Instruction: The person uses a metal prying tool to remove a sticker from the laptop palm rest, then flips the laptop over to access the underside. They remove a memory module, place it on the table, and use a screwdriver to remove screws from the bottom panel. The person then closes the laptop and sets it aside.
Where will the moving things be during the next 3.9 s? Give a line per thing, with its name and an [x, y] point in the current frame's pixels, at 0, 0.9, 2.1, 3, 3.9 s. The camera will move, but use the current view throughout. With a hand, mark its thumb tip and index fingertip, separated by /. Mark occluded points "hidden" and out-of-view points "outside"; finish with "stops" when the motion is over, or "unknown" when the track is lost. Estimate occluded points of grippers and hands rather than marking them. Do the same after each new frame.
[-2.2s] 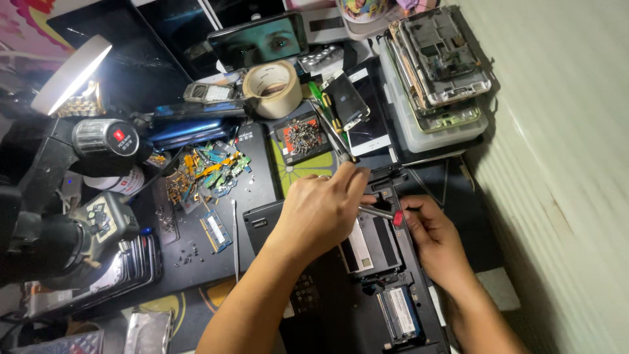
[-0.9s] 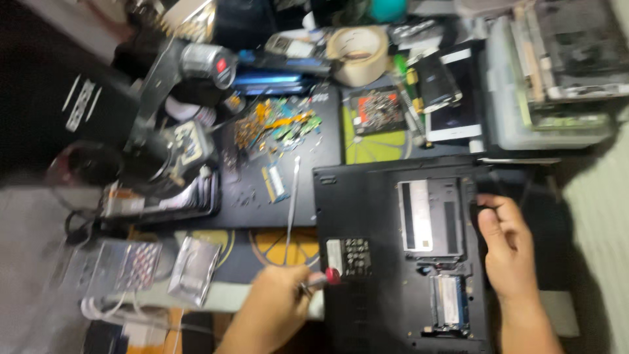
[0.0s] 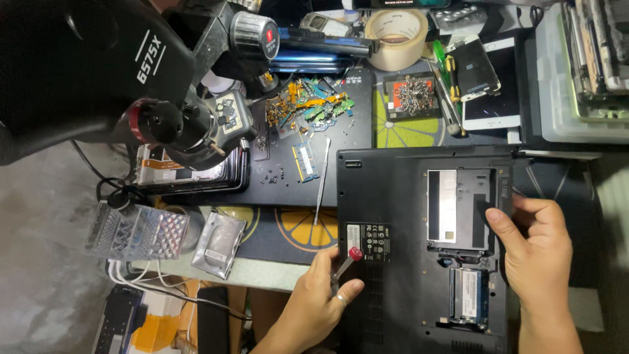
black laptop: [425, 251] [420, 249] [518, 241] [518, 228] [464, 218]
silver screwdriver with red cap: [341, 270] [336, 242] [464, 260] [447, 231] [397, 265]
left hand: [359, 282]/[338, 250] [361, 262]/[344, 228] [431, 236]/[467, 198] [420, 210]/[428, 188] [361, 227]/[379, 191]
right hand: [492, 211]/[509, 199] [501, 206]/[529, 194] [487, 242]/[497, 237] [588, 284]/[584, 273] [594, 191]/[610, 128]

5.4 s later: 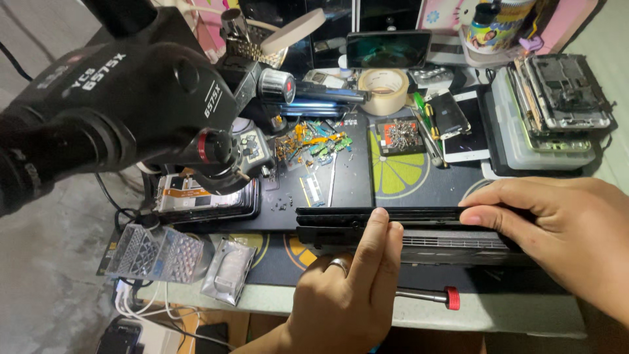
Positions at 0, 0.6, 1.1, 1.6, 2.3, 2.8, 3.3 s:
black laptop: [442, 237] [442, 272] [453, 281] [444, 286] [435, 300] [471, 293] [488, 290]
silver screwdriver with red cap: [411, 293] outside outside outside outside [265, 288] [271, 251]
left hand: [380, 257]/[388, 223] [369, 304]/[372, 290] [330, 304]/[307, 280] [328, 310]/[314, 295] [342, 336]/[316, 308] [295, 298]/[299, 280] [294, 259]/[296, 244]
right hand: [465, 212]/[472, 204] [518, 286]/[481, 266] [535, 298]/[519, 292] [531, 323]/[507, 302] unknown

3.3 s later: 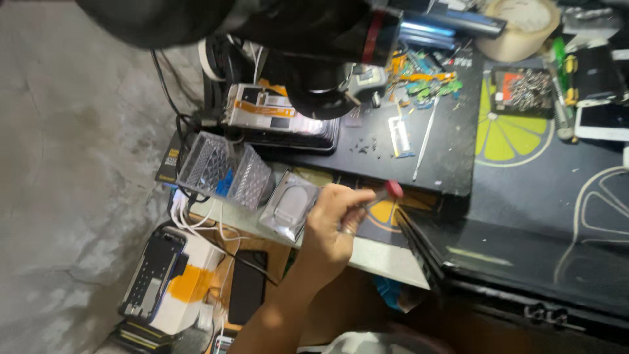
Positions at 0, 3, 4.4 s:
black laptop: [536, 280] hidden [579, 238]
silver screwdriver with red cap: [374, 200] [532, 153] [532, 153]
thin metal prying tool: [426, 138] [396, 115] [319, 197]
left hand: [361, 209]/[369, 194] [393, 130]/[392, 125] [350, 200]/[326, 183]

